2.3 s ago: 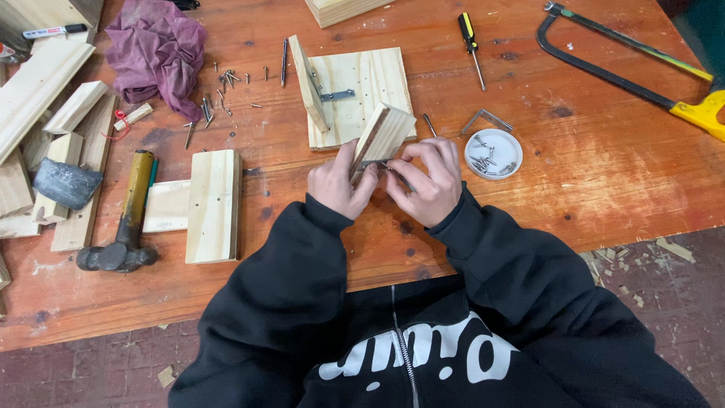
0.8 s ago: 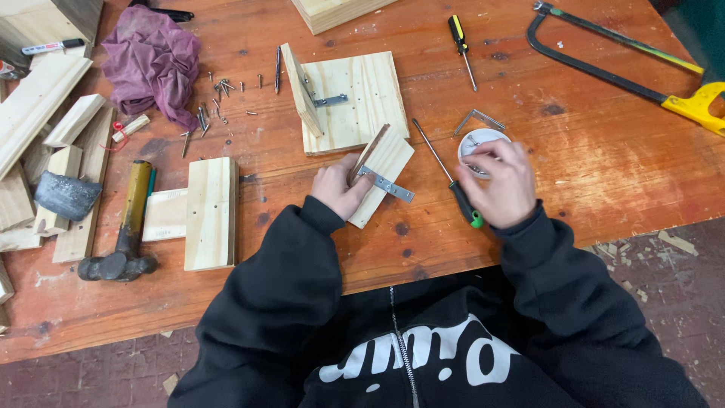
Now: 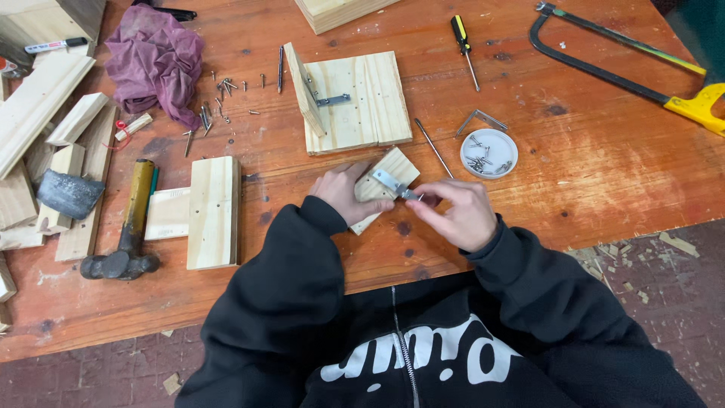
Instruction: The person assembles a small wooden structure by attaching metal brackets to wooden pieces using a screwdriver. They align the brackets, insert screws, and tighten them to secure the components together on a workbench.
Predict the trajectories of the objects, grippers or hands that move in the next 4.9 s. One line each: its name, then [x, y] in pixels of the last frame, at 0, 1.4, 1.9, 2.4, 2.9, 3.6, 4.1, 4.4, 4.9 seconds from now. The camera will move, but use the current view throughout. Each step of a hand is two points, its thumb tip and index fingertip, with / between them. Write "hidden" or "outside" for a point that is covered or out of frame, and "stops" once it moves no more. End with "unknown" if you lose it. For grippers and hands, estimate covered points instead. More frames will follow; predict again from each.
small wooden block with two holes: [383, 187] [359, 187] [359, 187] [359, 187] [385, 178] [302, 182] [268, 194] [266, 198] [263, 199]
metal L-bracket: [397, 187] [480, 116] [474, 114] stops
left hand: [394, 198]/[368, 165] [456, 135]/[460, 131] [454, 138]/[455, 130] [455, 137]/[455, 132] [392, 202]/[372, 167] [307, 221]/[269, 200] [307, 226]/[286, 209] [295, 223]/[286, 212] [293, 228]/[284, 216]
right hand: [409, 203]/[412, 197] [507, 122]/[505, 114] [499, 128]/[497, 121] [498, 128]/[496, 123] [493, 139]/[490, 133] [311, 178]/[319, 152] [279, 181]/[286, 163] [278, 195]/[276, 179] [284, 195]/[275, 185]

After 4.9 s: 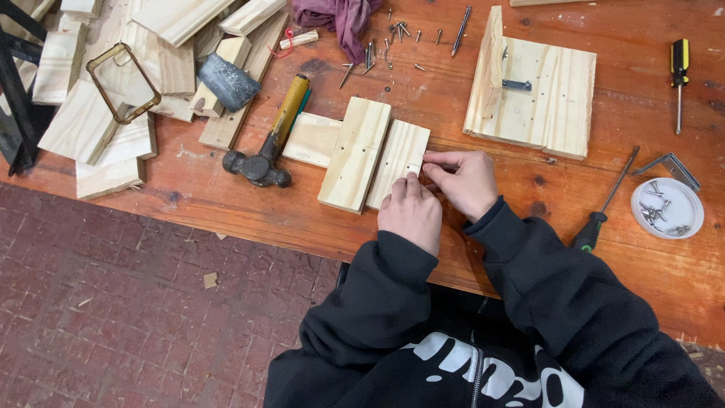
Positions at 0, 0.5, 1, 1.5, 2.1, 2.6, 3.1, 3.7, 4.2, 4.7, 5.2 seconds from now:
green and black screwdriver: [599, 215] [599, 215] [588, 217] [609, 214] outside [685, 140] [636, 120] [627, 116] [630, 119] [635, 114] [636, 120]
square wooden board: [532, 96] [532, 96] [541, 95] [536, 110] [563, 172] [564, 192] stops
small rectangular wooden block: [491, 68] [491, 68] [503, 63] [507, 70] [602, 105] [636, 129] [642, 130] stops
metal L-bracket: [507, 83] [507, 83] [510, 83] [508, 93] [565, 131] [577, 151] [568, 149] stops
small silver screw: [527, 86] [527, 86] [533, 89] [529, 101] [557, 156] [559, 176] [552, 178] [552, 178] [557, 178] stops
small silver screw: hidden hidden hidden hidden [568, 138] [573, 159] [560, 157] stops
left hand: [423, 203]/[416, 187] [493, 220]/[493, 191] [607, 163]/[596, 126] [583, 184]/[567, 156] [528, 229]/[548, 203] [553, 224]/[530, 207] [548, 194]/[536, 166] [548, 193]/[544, 168] [549, 191]/[544, 168] stops
right hand: [431, 168]/[425, 154] [525, 211]/[520, 196] [577, 246]/[588, 226] [604, 254]/[621, 239] outside outside [716, 92]/outside [692, 84]/outside outside outside outside

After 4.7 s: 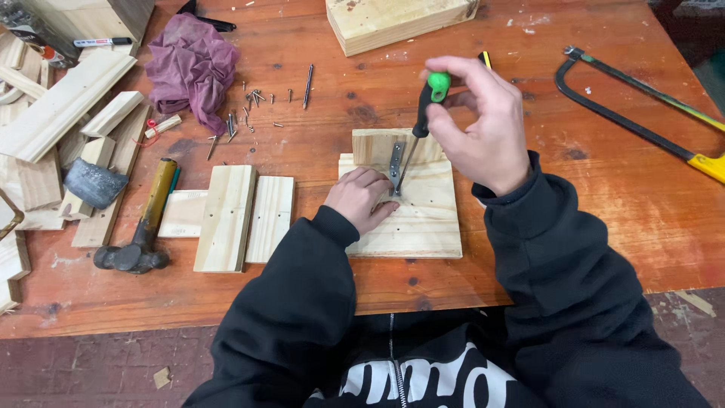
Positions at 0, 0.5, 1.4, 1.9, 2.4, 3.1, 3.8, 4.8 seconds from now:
green and black screwdriver: [420, 130] [416, 136] [410, 136] [410, 136] [412, 140] [504, 178] [473, 225] [474, 213]
small silver screw: [397, 193] [396, 193] [396, 193] [396, 192] [399, 192] [402, 187] [411, 203] hidden
left hand: [397, 204]/[391, 188] [398, 203]/[391, 187] [396, 199]/[391, 191] [395, 196]/[391, 191] [398, 199]/[397, 190] [395, 190]/[397, 190] [403, 202]/[408, 204] [389, 202]/[382, 192]
right hand: [440, 107]/[430, 65] [415, 105]/[423, 78] [417, 110]/[420, 80] [432, 107]/[424, 76] [412, 112]/[422, 84] [520, 185]/[534, 180] [455, 230]/[464, 216] [491, 205]/[495, 201]

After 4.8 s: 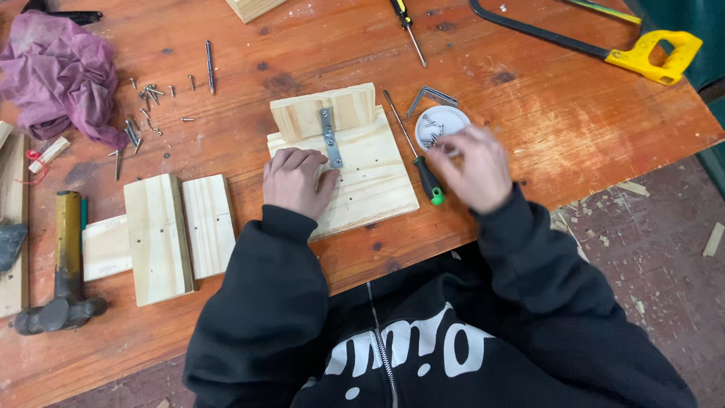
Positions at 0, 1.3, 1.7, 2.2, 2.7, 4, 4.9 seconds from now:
green and black screwdriver: [419, 161] [337, 77] [338, 73] [333, 78] [325, 77] [325, 75] [320, 72]
left hand: [333, 173]/[323, 163] [338, 168]/[316, 151] stops
right hand: [434, 149]/[437, 143] [325, 40]/[359, 10] [316, 36]/[357, 6] [309, 41]/[353, 15] [317, 58]/[318, 11] [353, 45]/[318, 8] [309, 35]/[315, 7]

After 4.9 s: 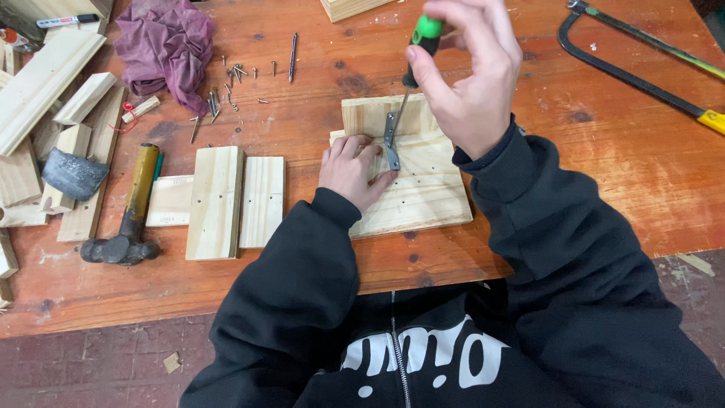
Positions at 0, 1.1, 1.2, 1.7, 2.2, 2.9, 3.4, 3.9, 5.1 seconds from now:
green and black screwdriver: [411, 79] [412, 79] [410, 77] [414, 80] [416, 80] [419, 76] [520, 149] [502, 178] [427, 107]
left hand: [395, 173]/[377, 152] [395, 175]/[378, 153] [394, 173]/[376, 153] [394, 174]/[378, 152] [395, 173]/[377, 152] [388, 150]/[378, 139] stops
right hand: [411, 43]/[425, 18] [425, 47]/[427, 17] [443, 47]/[428, 15] [415, 40]/[430, 16] [446, 45]/[436, 16] [430, 48]/[435, 20] [537, 151]/[566, 134] [507, 191]/[523, 189] [435, 92]/[462, 47]

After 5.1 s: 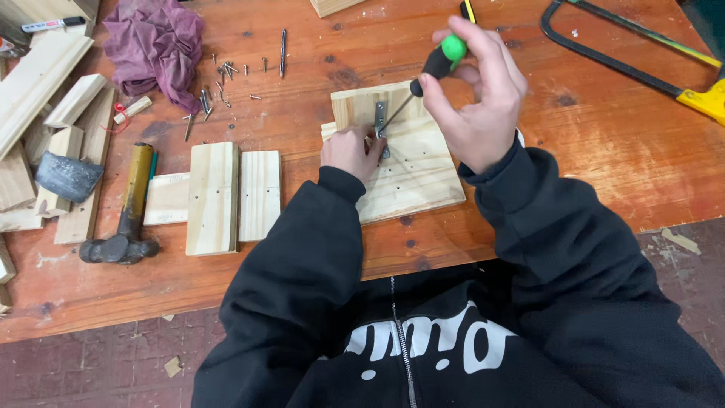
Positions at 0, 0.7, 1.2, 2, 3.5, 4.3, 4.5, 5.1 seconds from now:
green and black screwdriver: [418, 87] [399, 78] [398, 70] [513, 124] [472, 172] [490, 168] [499, 168] [472, 175]
metal L-bracket: [381, 127] [381, 127] [381, 127] [381, 127] [381, 127] [381, 127] [383, 124] [379, 89]
left hand: [383, 140]/[374, 143] [384, 140]/[376, 140] [386, 140]/[378, 131] [385, 129]/[377, 132] [395, 160]/[392, 155] [373, 136]/[365, 120] [361, 126]/[342, 92] [365, 115]/[357, 106]
right hand: [425, 74]/[450, 27] [413, 64]/[408, 3] [409, 64]/[404, 12] [523, 131]/[568, 119] [497, 145]/[498, 145] [497, 182]/[490, 168] [498, 184]/[496, 159] [462, 186]/[466, 180]

